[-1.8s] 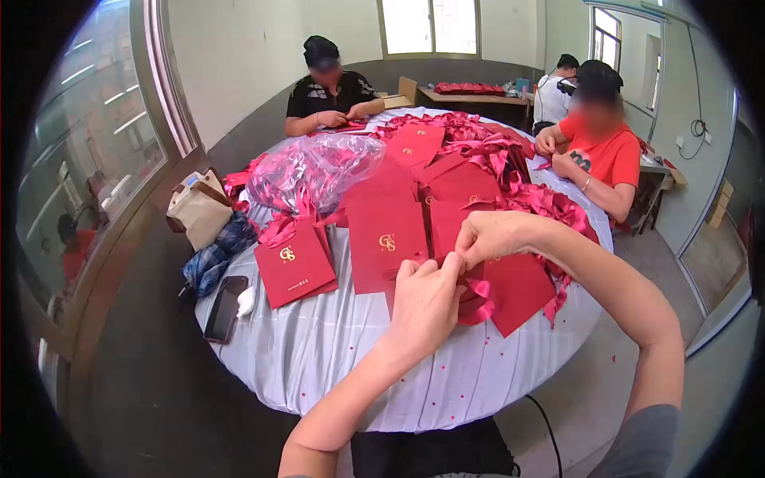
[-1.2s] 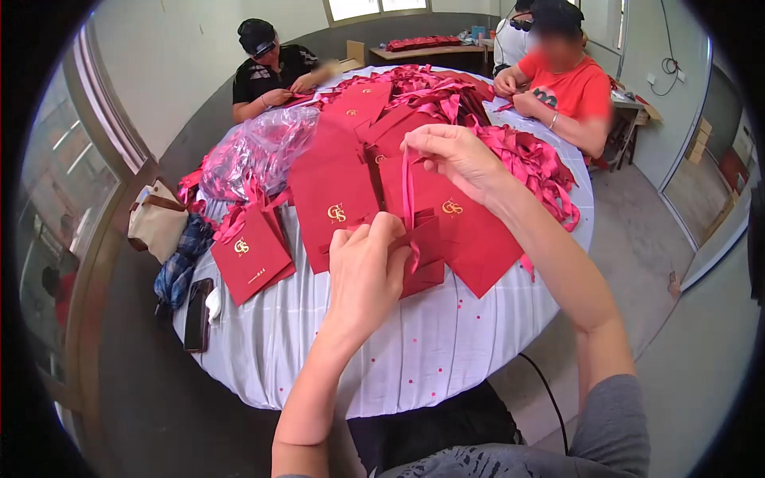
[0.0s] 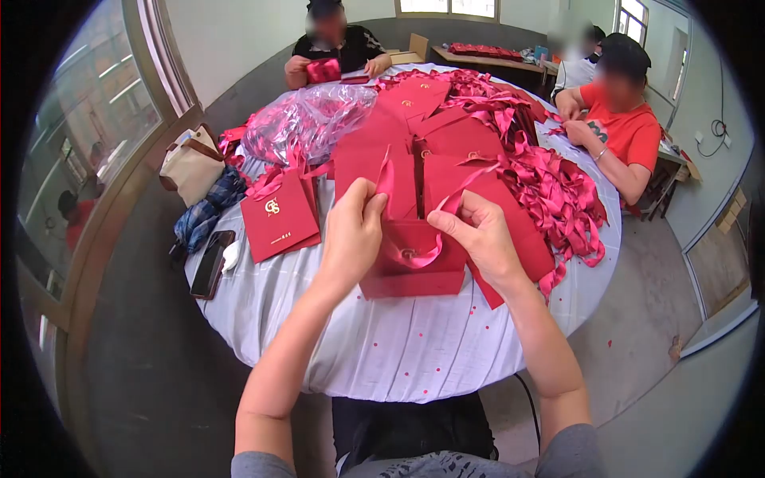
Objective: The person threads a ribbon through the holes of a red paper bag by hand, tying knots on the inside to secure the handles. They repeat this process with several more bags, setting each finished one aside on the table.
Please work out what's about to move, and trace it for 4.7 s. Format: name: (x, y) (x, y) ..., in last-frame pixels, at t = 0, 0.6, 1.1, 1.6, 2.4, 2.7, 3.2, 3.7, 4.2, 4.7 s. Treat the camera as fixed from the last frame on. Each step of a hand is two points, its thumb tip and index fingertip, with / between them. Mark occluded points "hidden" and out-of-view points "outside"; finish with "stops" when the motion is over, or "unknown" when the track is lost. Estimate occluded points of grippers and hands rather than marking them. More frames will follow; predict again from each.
red paper bag with gold logo: (412, 263) (413, 288) (412, 292) (415, 297) (408, 300) (411, 289) (412, 271) (376, 293) (381, 278) (406, 297)
pink satin ribbon: (414, 259) (403, 254) (405, 259) (407, 254) (398, 259) (407, 248) (396, 208) (354, 208) (319, 209) (349, 240)
left hand: (380, 194)/(372, 200) (348, 203)/(350, 212) (370, 229)/(378, 240) (371, 227)/(376, 235) (361, 228)/(369, 242) (354, 220)/(371, 234) (450, 321)/(379, 221) (322, 289)/(326, 257) (335, 274)/(325, 212) (356, 283)/(367, 262)
right hand: (432, 213)/(437, 219) (440, 204)/(439, 219) (435, 211)/(426, 227) (436, 214)/(429, 236) (418, 233)/(415, 250) (430, 222)/(426, 240) (415, 200)/(399, 203) (368, 220)/(374, 212) (409, 241)/(404, 225) (415, 273)/(423, 257)

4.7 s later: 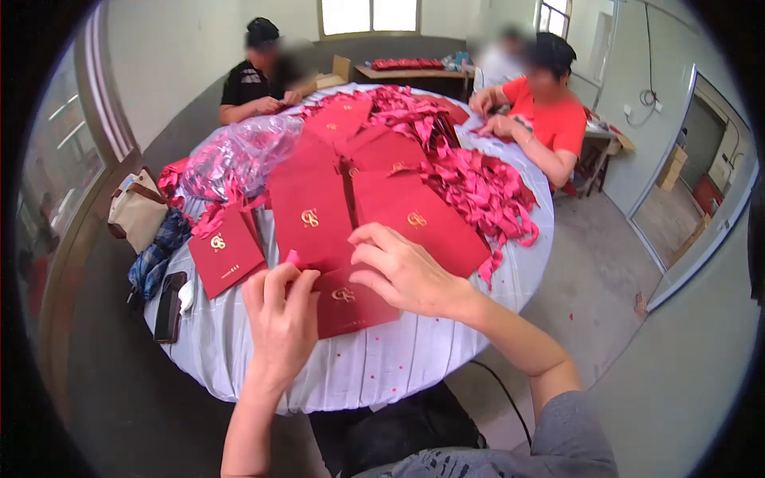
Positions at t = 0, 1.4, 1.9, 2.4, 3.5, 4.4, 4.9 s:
red paper bag with gold logo: (353, 301) (352, 258) (356, 258) (341, 254) (324, 251) (340, 291) (340, 292)
pink satin ribbon: (293, 258) (353, 197) (369, 203) (341, 195) (313, 192) (325, 203) (332, 210)
pink satin ribbon: hidden hidden hidden hidden (429, 162) (300, 243) (313, 255)
left hand: (306, 297)/(312, 275) (307, 269)/(303, 264) (319, 265)/(318, 255) (298, 261)/(295, 253) (284, 257)/(280, 248) (290, 261)/(295, 253) (292, 258)/(300, 254)
right hand: (357, 278)/(361, 263) (684, 379)/(704, 352) unknown

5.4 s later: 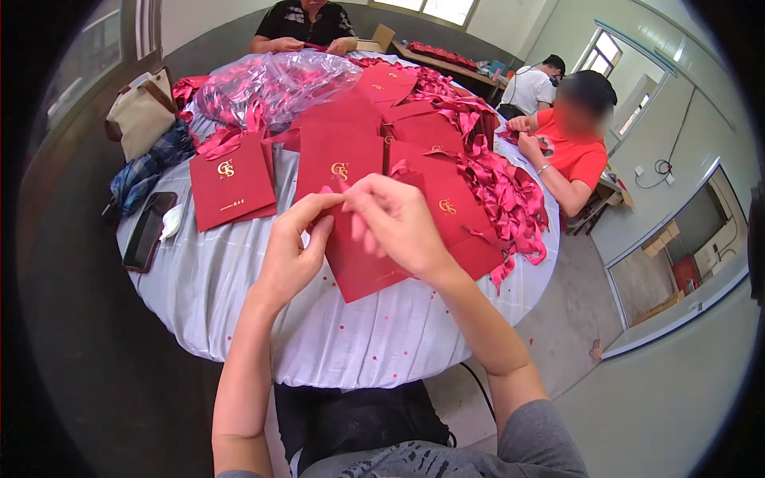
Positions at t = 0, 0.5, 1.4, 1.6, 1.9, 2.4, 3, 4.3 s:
red paper bag with gold logo: (371, 257) (361, 248) (390, 214) (391, 213) (392, 212) (390, 211) (385, 212) (405, 246)
pink satin ribbon: (349, 194) (380, 226) (370, 238) (372, 240) (379, 242) (375, 246) (387, 289) (387, 256)
left hand: (328, 221)/(340, 199) (326, 218)/(337, 194) (339, 231)/(348, 206) (342, 231)/(350, 208) (343, 232)/(351, 208) (342, 232)/(354, 211) (342, 234)/(355, 213) (362, 247)/(365, 232)
right hand: (352, 192)/(345, 206) (357, 221)/(364, 221) (355, 236)/(370, 244) (355, 239)/(369, 250) (356, 240)/(359, 250) (357, 238)/(364, 248) (354, 228)/(350, 237) (363, 182)/(367, 186)

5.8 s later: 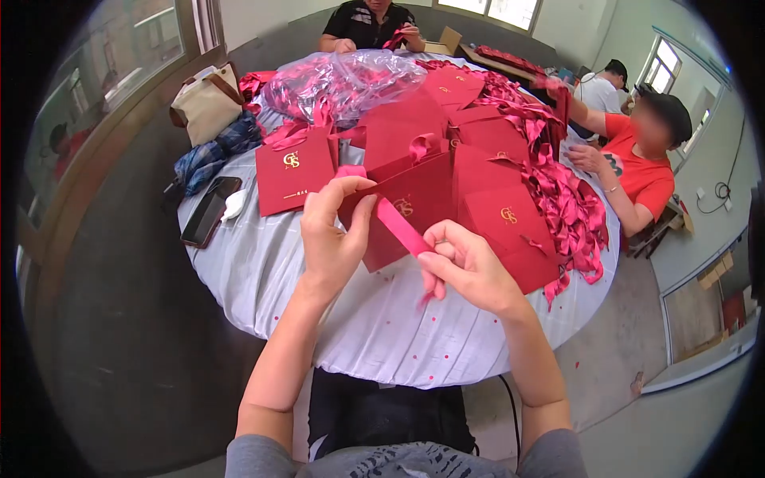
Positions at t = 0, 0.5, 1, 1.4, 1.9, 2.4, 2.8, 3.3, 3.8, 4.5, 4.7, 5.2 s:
red paper bag with gold logo: (404, 210) (409, 220) (420, 222) (422, 234) (433, 246) (442, 250) (458, 249) (468, 252) (474, 256) (470, 246) (471, 249) (477, 253)
pink satin ribbon: (422, 146) (438, 168) (444, 169) (456, 165) (463, 174) (470, 178) (485, 187) (491, 191) (493, 194) (486, 192) (483, 191) (417, 202)
pink satin ribbon: (406, 233) (444, 210) (467, 235) (460, 253) (468, 260) (434, 246) (457, 254) (467, 257) (466, 262) (483, 267) (480, 275) (478, 266)
left hand: (369, 201)/(367, 185) (369, 204)/(387, 185) (416, 192)/(420, 179) (425, 198)/(427, 186) (444, 209)/(448, 198) (448, 210)/(453, 201) (455, 218)/(469, 205) (464, 224)/(477, 209) (467, 228)/(482, 214) (456, 230)/(472, 207) (464, 232)/(475, 208) (468, 235)/(478, 220)
right hand: (421, 256)/(420, 255) (515, 216)/(513, 205) (542, 207)/(528, 205) (464, 218)/(453, 219) (463, 221)/(461, 228) (464, 225)/(466, 237) (469, 232)/(471, 244) (476, 233)/(477, 242) (472, 233)/(476, 244) (498, 209)/(503, 202) (482, 206)/(483, 206) (469, 214)/(471, 219)

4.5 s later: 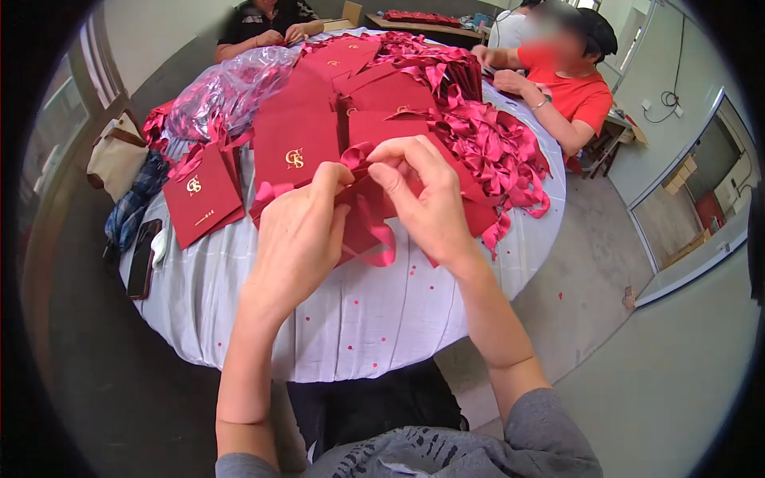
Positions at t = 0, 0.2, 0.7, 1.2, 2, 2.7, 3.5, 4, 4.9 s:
red paper bag with gold logo: (354, 221) (355, 224) (363, 226) (370, 222) (369, 211) (372, 214) (310, 211) (326, 231) (328, 231)
pink satin ribbon: (355, 157) (350, 156) (274, 195) (278, 198) (273, 202) (272, 201) (267, 202) hidden hidden
pink satin ribbon: (378, 239) (377, 249) (380, 238) (361, 151) (354, 151) (357, 171) (344, 164) (327, 217) (328, 193)
left hand: (337, 208)/(343, 178) (344, 207)/(342, 179) (348, 210)/(349, 190) (349, 211)/(354, 196) (363, 215)/(354, 201) (366, 215)/(357, 212) (369, 217)/(356, 213) (267, 164)/(254, 178) (265, 132)/(283, 145)
right hand: (372, 170)/(378, 161) (358, 173)/(365, 172) (350, 185)/(358, 190) (370, 83)/(361, 90) (352, 171)/(342, 162) (348, 131)/(345, 145) (353, 179)/(331, 171) (346, 161)/(337, 159) (357, 159)/(354, 160)

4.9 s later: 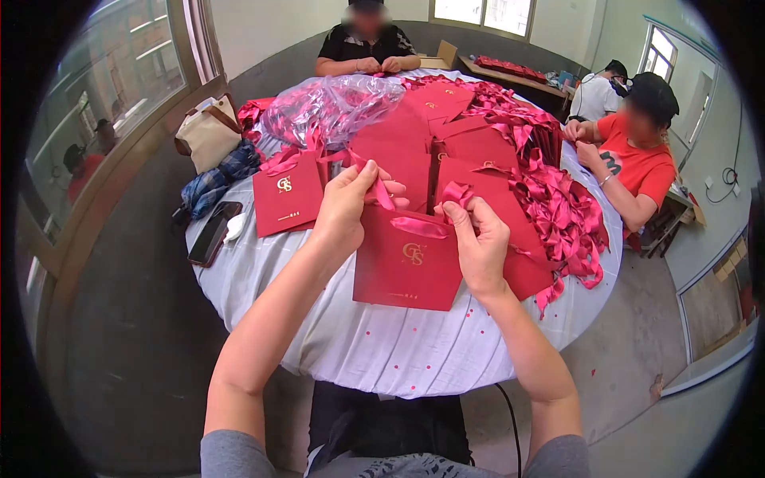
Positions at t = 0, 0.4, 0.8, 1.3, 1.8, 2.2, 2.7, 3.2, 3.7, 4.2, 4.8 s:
red paper bag with gold logo: (409, 259) (415, 260) (413, 262) (414, 263) (414, 269) (424, 276) (423, 308) (416, 333) (423, 335) (439, 341) (437, 339)
pink satin ribbon: (417, 227) (421, 227) (420, 230) (418, 231) (417, 236) (429, 245) (427, 273) (422, 291) (415, 286) (407, 275) (407, 264)
left hand: (373, 159)/(386, 175) (370, 205)/(355, 233) (390, 202)/(399, 219) (388, 176)/(364, 183) (407, 197)/(413, 203) (418, 187)/(427, 201) (415, 209)/(422, 234) (408, 241)/(419, 256) (411, 278)/(420, 269) (416, 317)/(423, 292) (413, 311)/(429, 282)
right hand: (449, 204)/(445, 204) (454, 199)/(447, 197) (452, 201)/(443, 196) (450, 204)/(444, 198) (445, 208)/(441, 196) (488, 186)/(474, 169) (508, 175)/(490, 174) (416, 231)/(421, 223) (405, 233)/(411, 234) (395, 242)/(404, 240) (400, 231)/(411, 225)

